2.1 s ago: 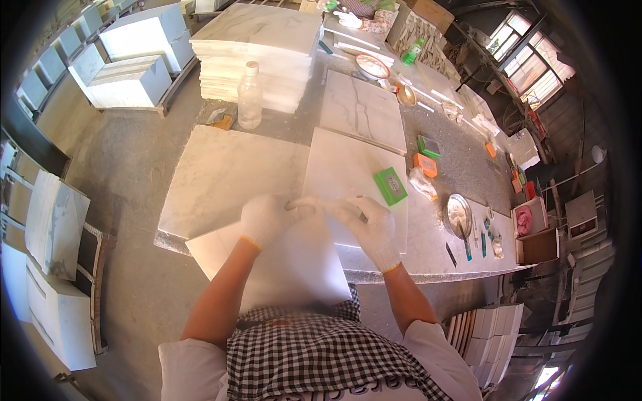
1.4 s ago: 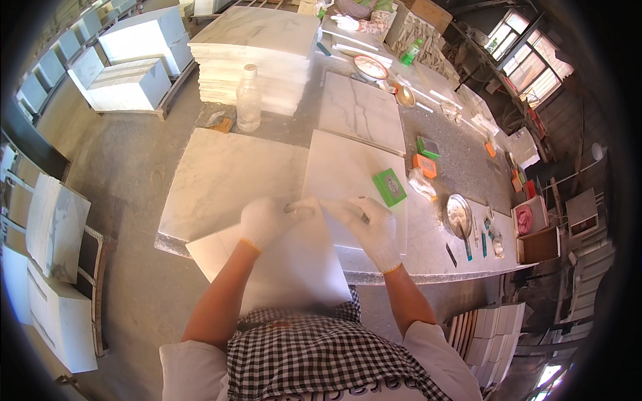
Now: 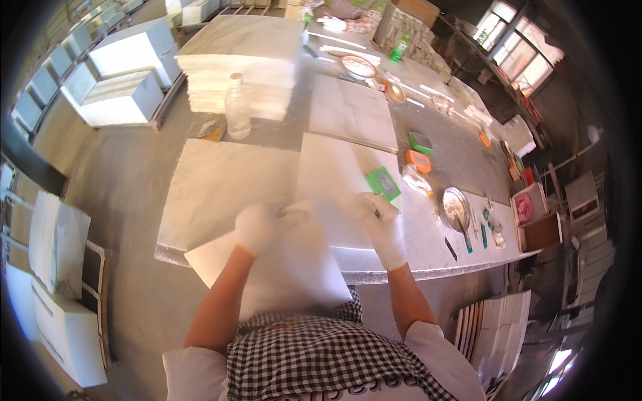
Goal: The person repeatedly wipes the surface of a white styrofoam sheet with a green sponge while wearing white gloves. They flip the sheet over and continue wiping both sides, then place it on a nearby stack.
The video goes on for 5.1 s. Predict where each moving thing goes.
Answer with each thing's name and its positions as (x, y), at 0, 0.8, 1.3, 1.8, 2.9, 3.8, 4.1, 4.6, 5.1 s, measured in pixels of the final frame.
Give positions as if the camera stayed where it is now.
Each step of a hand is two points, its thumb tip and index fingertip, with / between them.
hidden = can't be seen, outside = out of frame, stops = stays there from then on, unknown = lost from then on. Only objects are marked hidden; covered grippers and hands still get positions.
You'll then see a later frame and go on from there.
metal scraper blade: (375, 212) (392, 226) (392, 226) (392, 226) (361, 228) (335, 180) (315, 195) (352, 191) (324, 219)
left hand: (300, 216)/(277, 220) (285, 216)/(258, 225) (284, 215)/(259, 223) (292, 213)/(267, 221) (294, 210)/(269, 218) (290, 213)/(260, 219) (289, 214)/(260, 222) (291, 214)/(262, 223) (293, 213)/(267, 220)
right hand: (353, 208)/(356, 201) (450, 196)/(453, 195) (403, 221)/(414, 210) (389, 227)/(405, 214) (362, 241)/(360, 242) (322, 187)/(311, 195) (309, 201)/(307, 207) (341, 202)/(336, 205) (309, 235)/(303, 233)

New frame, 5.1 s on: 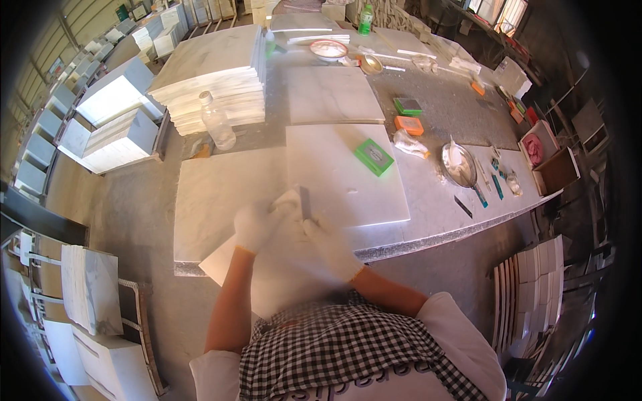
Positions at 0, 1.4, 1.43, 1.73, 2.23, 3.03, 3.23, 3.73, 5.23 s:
white square tile: (281, 257) (284, 256) (283, 256) (287, 255) (286, 257) (275, 252) (269, 253) (260, 250) (269, 256)
metal scraper blade: (305, 204) (312, 199) (306, 198) (371, 164) (360, 209) (354, 237) (358, 232) (376, 183) hidden
left hand: (290, 206)/(268, 218) (266, 194)/(265, 213) (267, 193)/(265, 213) (270, 197)/(267, 217) (269, 198)/(261, 222) (252, 189)/(246, 204) (239, 188)/(235, 203) (231, 184)/(228, 199) (244, 193)/(240, 213)
right hand: (308, 223)/(304, 222) (324, 204)/(319, 205) (317, 209)/(313, 211) (360, 183)/(353, 182) (358, 228)/(352, 227) (340, 238)/(342, 234) (343, 237)/(343, 230) (358, 196)/(355, 183) (308, 169)/(306, 163)

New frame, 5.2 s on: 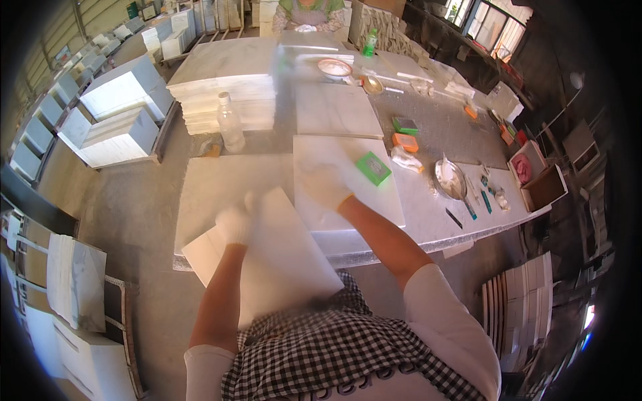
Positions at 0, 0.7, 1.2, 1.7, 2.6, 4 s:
metal scraper blade: hidden (362, 184) (389, 199) (388, 204) (338, 229) (360, 219)
left hand: (249, 194)/(242, 214) (336, 218)/(316, 192) (337, 194)/(321, 172) (326, 175)/(318, 164) (302, 157)/(303, 156) (322, 183)/(323, 181)
right hand: (311, 176)/(309, 171) (369, 205)/(368, 189) (390, 220)/(396, 200) (390, 224)/(395, 208) (347, 242)/(348, 237) (365, 231)/(367, 226)

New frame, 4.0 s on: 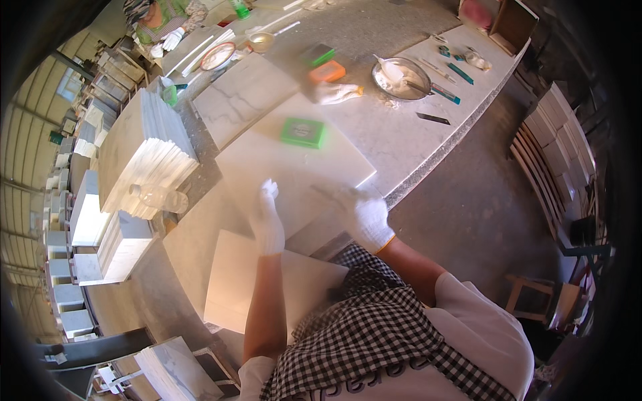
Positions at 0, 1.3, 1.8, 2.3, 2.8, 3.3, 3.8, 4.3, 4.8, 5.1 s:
metal scraper blade: (325, 193) (300, 167) (314, 183) (332, 198) (316, 197) (305, 201) (331, 170) (368, 120) (323, 223) (332, 206)
left hand: (262, 190)/(267, 180) (249, 188)/(255, 179) (254, 191)/(260, 181) (257, 194)/(265, 180) (271, 192)/(280, 178) (270, 194)/(281, 178) (259, 203)/(265, 188) (261, 205)/(266, 190) (262, 204)/(264, 192) (266, 205)/(269, 194)
right hand: (337, 202)/(338, 195) (321, 175)/(321, 170) (330, 192)/(331, 185) (343, 209)/(341, 197) (324, 210)/(323, 199) (313, 212)/(313, 208) (344, 177)/(340, 171) (379, 129)/(374, 124) (338, 242)/(335, 229) (341, 229)/(338, 219)

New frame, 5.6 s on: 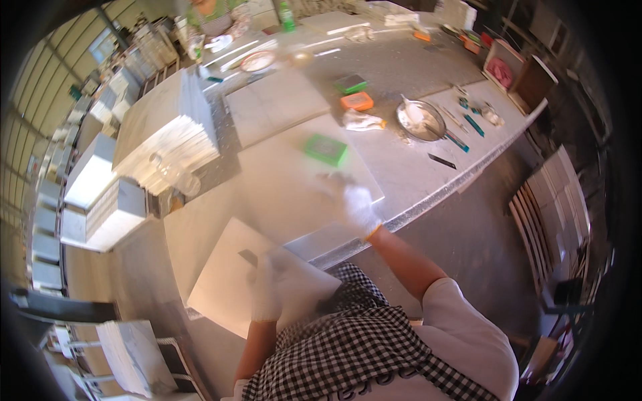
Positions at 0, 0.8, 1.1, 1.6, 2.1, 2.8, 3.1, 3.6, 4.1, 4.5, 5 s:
white square tile: (257, 281) (257, 281) (259, 279) (275, 278) (275, 283) stops
metal scraper blade: (250, 259) (261, 268) (274, 233) (242, 214) (236, 233) (240, 229) (235, 233) (240, 229) (257, 225) (238, 210) (236, 235)
left hand: (265, 256)/(281, 255) (267, 268)/(290, 268) (262, 264)/(259, 253) (230, 242)/(223, 236) (224, 245)/(219, 240) (223, 242)/(223, 246) stops
right hand: (321, 199)/(320, 181) (288, 284)/(282, 280) (286, 244)/(287, 245) (248, 199)/(248, 196) (236, 215)/(237, 218) (244, 208)/(242, 211) (237, 213)/(235, 216) (244, 208)/(242, 211) (264, 207)/(262, 208) (247, 196)/(246, 193) (236, 217)/(242, 214)

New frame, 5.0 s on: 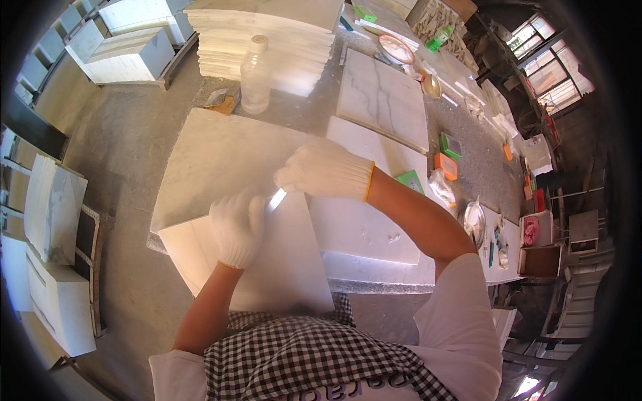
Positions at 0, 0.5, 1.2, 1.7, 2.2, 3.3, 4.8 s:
metal scraper blade: (276, 199) (288, 198) (295, 202) (295, 185) (287, 196) (304, 194) (342, 219)
green sponge block: (409, 181) (409, 181) (409, 181) (409, 181) (409, 181) (409, 181) (376, 187)
left hand: (257, 197)/(256, 200) (257, 197)/(255, 199) (258, 197)/(255, 199) (265, 196)/(258, 200) (266, 197)/(260, 202) (260, 197)/(256, 201) (220, 196)/(215, 204)
right hand: (292, 182)/(299, 183) (307, 180)/(316, 182) (318, 198)/(321, 197) (324, 183)/(322, 179) (321, 200)/(312, 194) (311, 218)/(315, 211) (363, 206)/(385, 175)

